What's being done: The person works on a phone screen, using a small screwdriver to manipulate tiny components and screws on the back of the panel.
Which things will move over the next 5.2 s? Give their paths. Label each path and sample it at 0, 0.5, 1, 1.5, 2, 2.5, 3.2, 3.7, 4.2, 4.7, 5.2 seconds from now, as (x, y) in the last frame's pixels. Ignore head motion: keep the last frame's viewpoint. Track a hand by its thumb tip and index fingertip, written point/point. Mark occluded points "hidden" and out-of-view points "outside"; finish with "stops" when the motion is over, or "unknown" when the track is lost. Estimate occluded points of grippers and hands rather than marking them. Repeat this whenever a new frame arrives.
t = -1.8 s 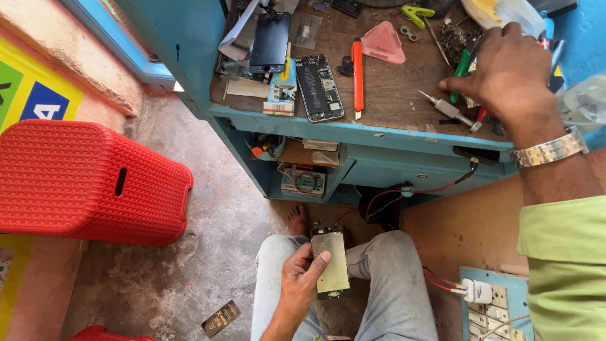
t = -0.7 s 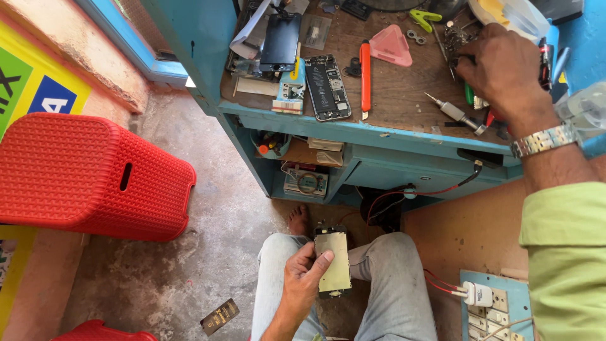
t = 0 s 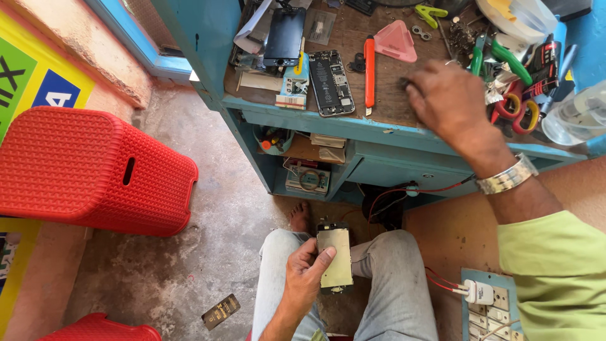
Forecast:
small silver screwdriver: (458, 107) (458, 98) (466, 101) (477, 104) stops
small dark oval magnet: (404, 83) (401, 84) (401, 81) (402, 80) (410, 83) (410, 83) (410, 83) (410, 83) (410, 83) (411, 80) (416, 70)
right hand: (413, 88)/(413, 79) (446, 96)/(450, 88) (404, 91)/(406, 77) (405, 87)/(409, 82) (423, 78)/(427, 77) (434, 76)/(430, 76) (421, 90)/(423, 82) (418, 90)/(422, 83) (448, 87)/(453, 86) (417, 87)/(415, 75) (427, 67)/(428, 64)

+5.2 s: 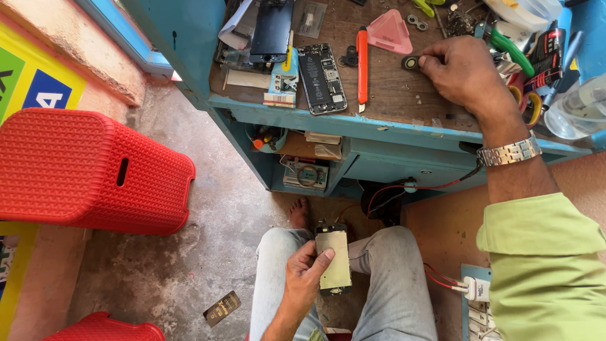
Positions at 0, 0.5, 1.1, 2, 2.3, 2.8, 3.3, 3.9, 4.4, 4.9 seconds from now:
small dark oval magnet: (410, 63) (391, 75) stops
right hand: (421, 60)/(422, 57) (420, 72)/(417, 62) (437, 73)/(439, 72) (461, 83)/(462, 80) (449, 84)/(450, 82) (426, 92)/(425, 84) (421, 82)/(425, 77) (419, 93)/(422, 88) (461, 77)/(464, 72) (461, 96)/(470, 81)

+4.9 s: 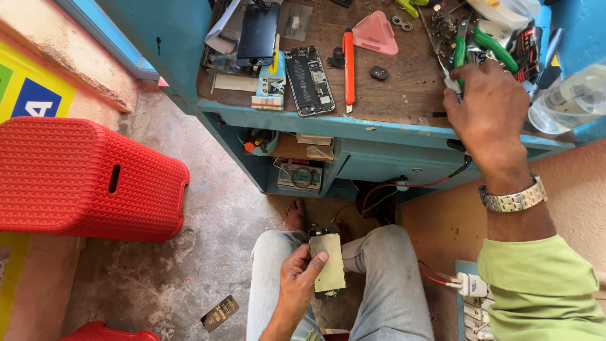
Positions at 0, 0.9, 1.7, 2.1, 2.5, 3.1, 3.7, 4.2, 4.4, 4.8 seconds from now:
right hand: (449, 91)/(458, 76) (410, 69)/(407, 64) (388, 79)/(387, 63) (385, 77)/(385, 67) (384, 75)/(387, 69) (397, 87)/(401, 79) (413, 84)/(411, 78) (427, 78)/(421, 73) (473, 63)/(468, 59) (464, 89)/(475, 83)

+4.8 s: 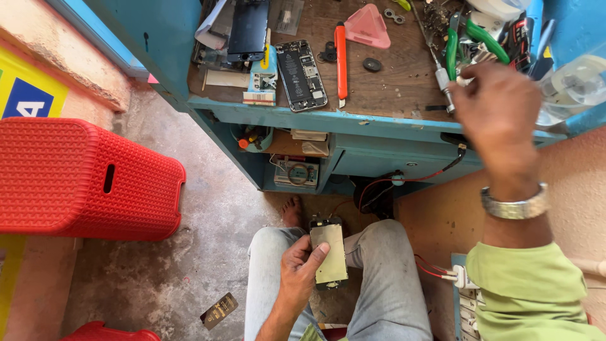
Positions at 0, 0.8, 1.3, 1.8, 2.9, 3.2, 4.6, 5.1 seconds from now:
phone screen panel with metal back: (329, 253) (329, 248) (332, 227) (328, 220) (338, 239) (346, 283) (344, 305) (343, 305)
small silver screwdriver: (443, 81) (459, 79) (443, 103) (428, 96) (409, 229) (397, 290) (392, 320) (390, 320)
left hand: (325, 246)/(330, 244) (325, 241)/(331, 236) (326, 216)/(334, 205) (322, 211)/(330, 201) (338, 234)/(339, 214) (347, 281)/(353, 262) (347, 304)/(352, 295) (346, 302)/(352, 293)
right hand: (457, 83)/(468, 77) (462, 93)/(448, 85) (431, 105)/(440, 89) (420, 96)/(425, 85) (408, 235)/(413, 222) (386, 297)/(394, 283) (385, 330)/(389, 311) (381, 331)/(386, 314)

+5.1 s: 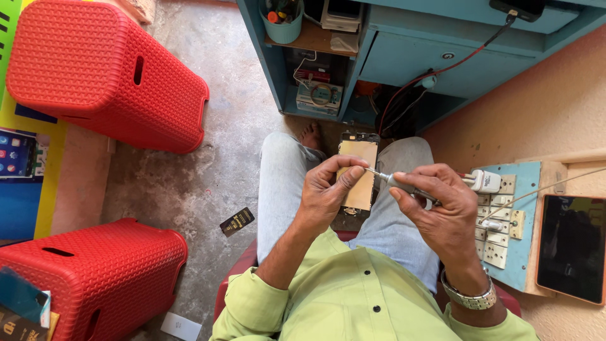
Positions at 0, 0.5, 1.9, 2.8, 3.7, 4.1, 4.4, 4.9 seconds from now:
phone screen panel with metal back: (356, 175) (357, 176) (350, 176) (343, 174) (339, 170) stops
small silver screwdriver: (402, 185) (405, 187) (407, 189) (393, 193) (389, 193) stops
left hand: (360, 171)/(366, 166) (361, 174)/(367, 166) (353, 173)/(360, 165) (343, 170)/(349, 161) stops
right hand: (392, 194)/(400, 174) (403, 187)/(402, 174) (405, 187)/(406, 177) (391, 190)/(393, 180) (378, 196)/(382, 185) (377, 192)/(378, 185) (376, 196)/(376, 179) (375, 190)/(373, 180)

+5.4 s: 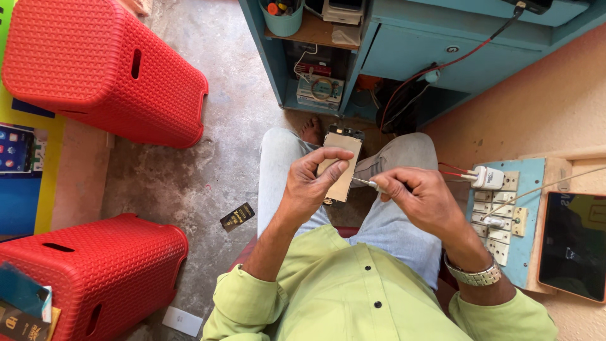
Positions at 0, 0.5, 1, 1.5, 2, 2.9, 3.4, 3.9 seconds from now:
right hand: (376, 185)/(374, 179) (375, 185)/(376, 184) (375, 183)/(375, 181) (373, 186)/(376, 181) (371, 190)/(378, 176) stops

